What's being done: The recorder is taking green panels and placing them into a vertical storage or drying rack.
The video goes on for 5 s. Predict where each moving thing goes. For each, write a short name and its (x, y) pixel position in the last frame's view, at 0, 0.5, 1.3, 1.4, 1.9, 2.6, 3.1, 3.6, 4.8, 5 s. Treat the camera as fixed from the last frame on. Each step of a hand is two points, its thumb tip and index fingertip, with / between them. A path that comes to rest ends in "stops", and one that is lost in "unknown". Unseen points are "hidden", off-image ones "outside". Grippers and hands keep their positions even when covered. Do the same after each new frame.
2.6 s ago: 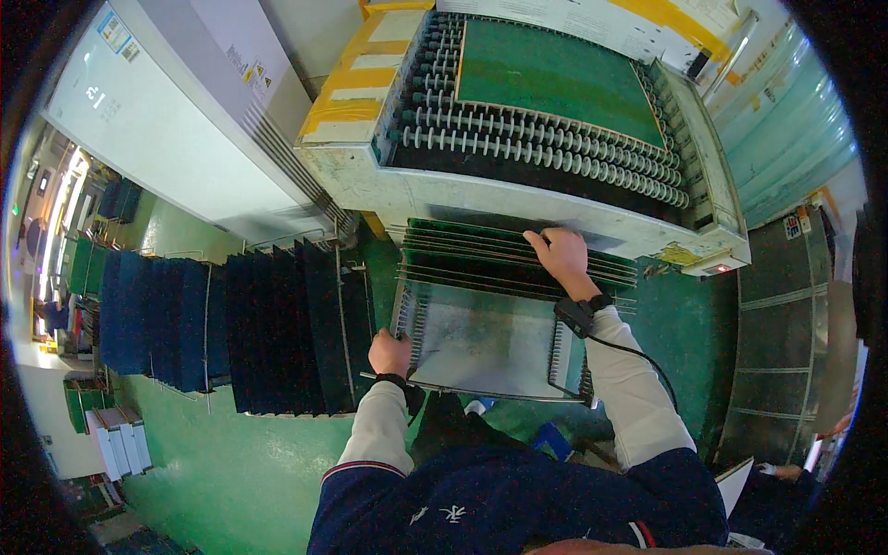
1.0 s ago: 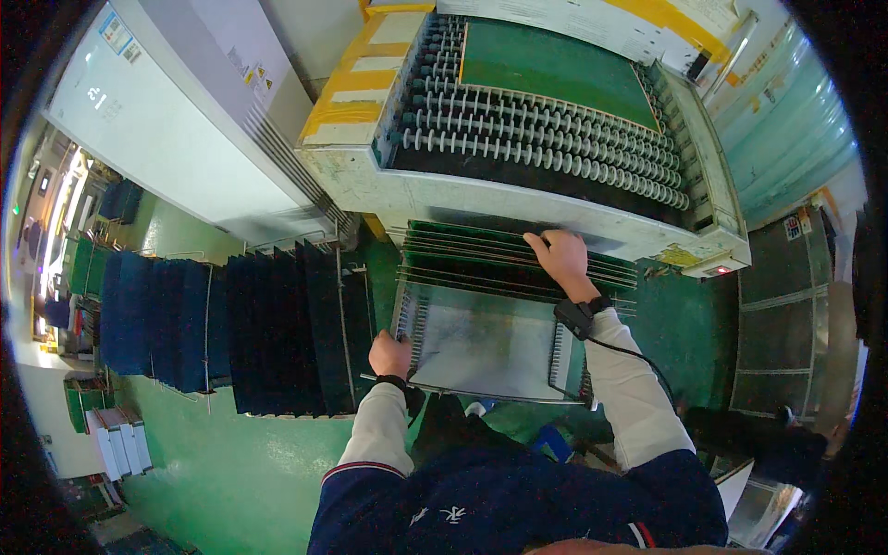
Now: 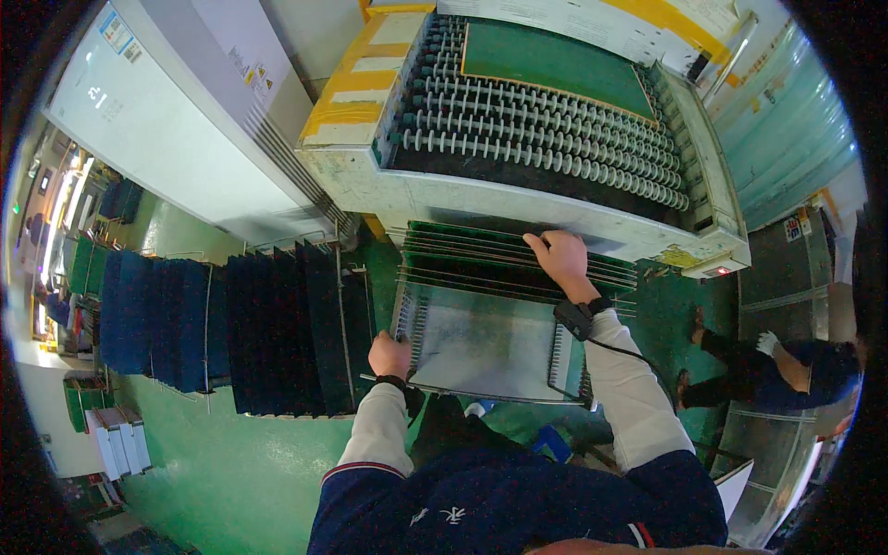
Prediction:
green circuit board panel: (523, 241) (524, 242) (523, 244) (523, 242) (523, 244) (603, 115) (572, 125) (568, 122) (550, 123) (550, 123)
right hand: (526, 239)/(546, 247) (526, 238)/(547, 248) (526, 241)/(542, 249) (527, 241)/(541, 246) (529, 245)/(541, 249) (725, 168)/(715, 165) (611, 212)/(607, 216) (574, 202)/(567, 214) (516, 329)/(516, 295) (518, 339)/(518, 302)

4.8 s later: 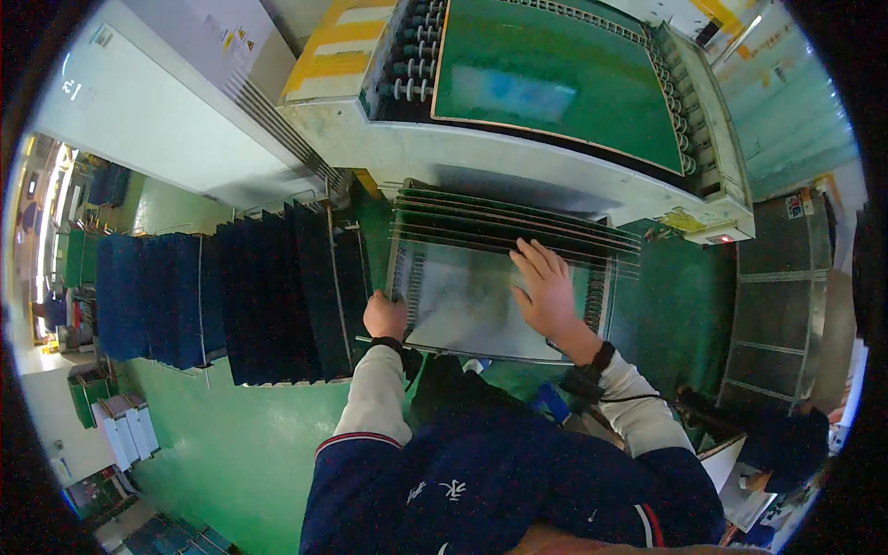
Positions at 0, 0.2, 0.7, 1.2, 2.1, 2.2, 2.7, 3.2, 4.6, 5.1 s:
right hand: (515, 288)/(516, 253) (517, 299)/(518, 260) (526, 282)/(528, 264) (527, 264)/(534, 263) (524, 257)/(534, 255) stops

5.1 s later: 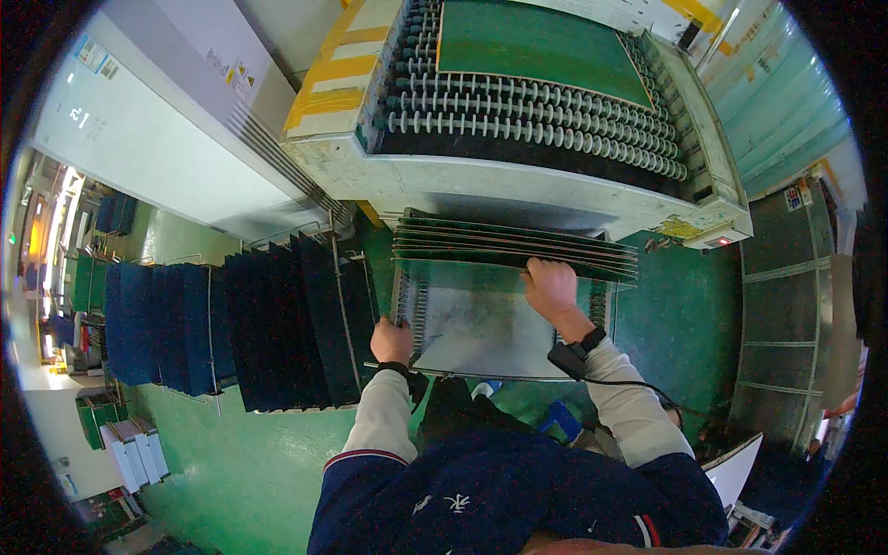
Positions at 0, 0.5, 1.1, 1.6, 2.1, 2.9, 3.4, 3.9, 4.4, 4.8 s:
green circuit board panel: (511, 259) (507, 260) (503, 274) (607, 172) (564, 154) (557, 123) (552, 117) (550, 112) (558, 99) (558, 99)
right hand: (524, 277)/(534, 274) (523, 277)/(533, 273) (526, 287)/(536, 285) (716, 239)/(712, 225) (616, 239)/(613, 236) (588, 204)/(590, 211) (584, 195)/(584, 199) (583, 186)/(583, 191) (565, 206)/(558, 218) (537, 302)/(535, 283)

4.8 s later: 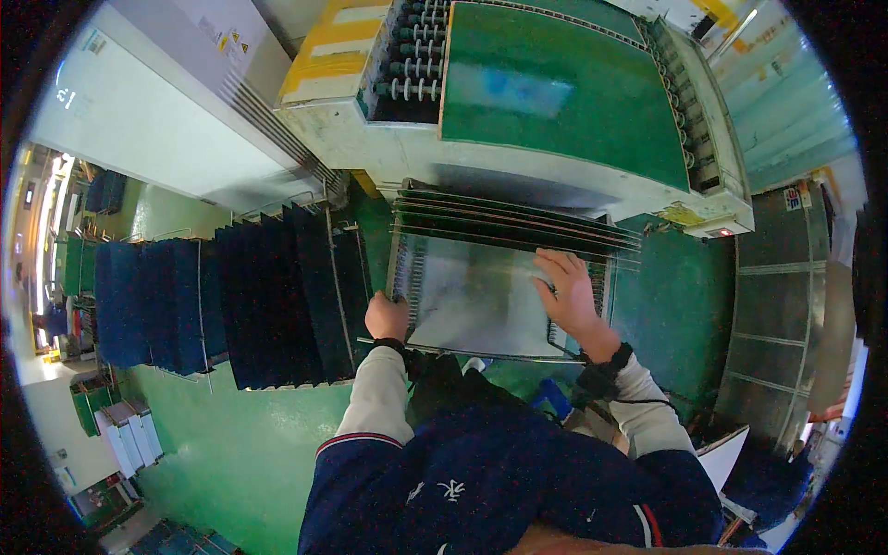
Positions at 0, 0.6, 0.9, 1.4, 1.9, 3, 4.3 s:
right hand: (539, 280)/(538, 261) (537, 269)/(542, 260) (537, 259)/(543, 257) stops

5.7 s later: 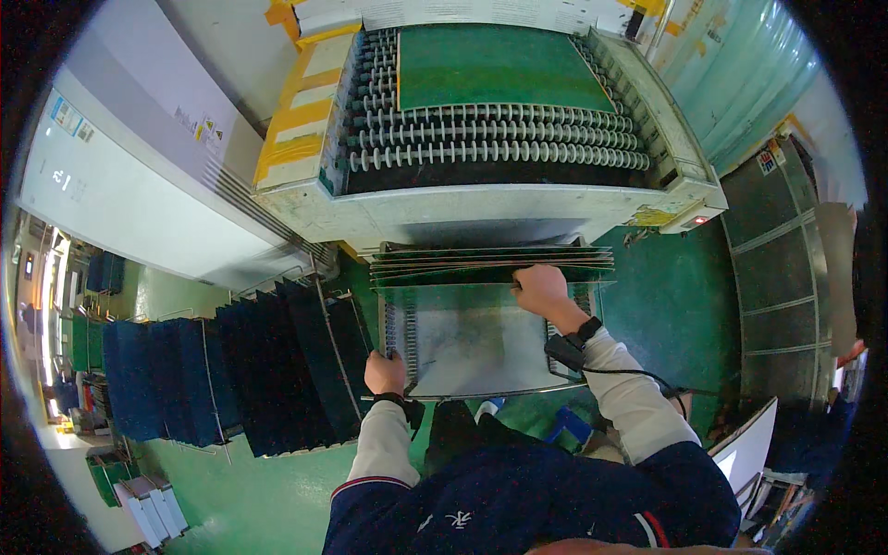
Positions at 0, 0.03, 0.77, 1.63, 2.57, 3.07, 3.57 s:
green circuit board panel: (490, 277) (489, 277) (489, 278) (490, 278) (501, 279) (518, 120) (513, 150)
right hand: (514, 292)/(522, 286) (514, 292)/(521, 287) (513, 292)/(521, 287) (514, 292)/(522, 287) (549, 285)/(556, 278) (612, 221)/(602, 205) (534, 214)/(534, 221)

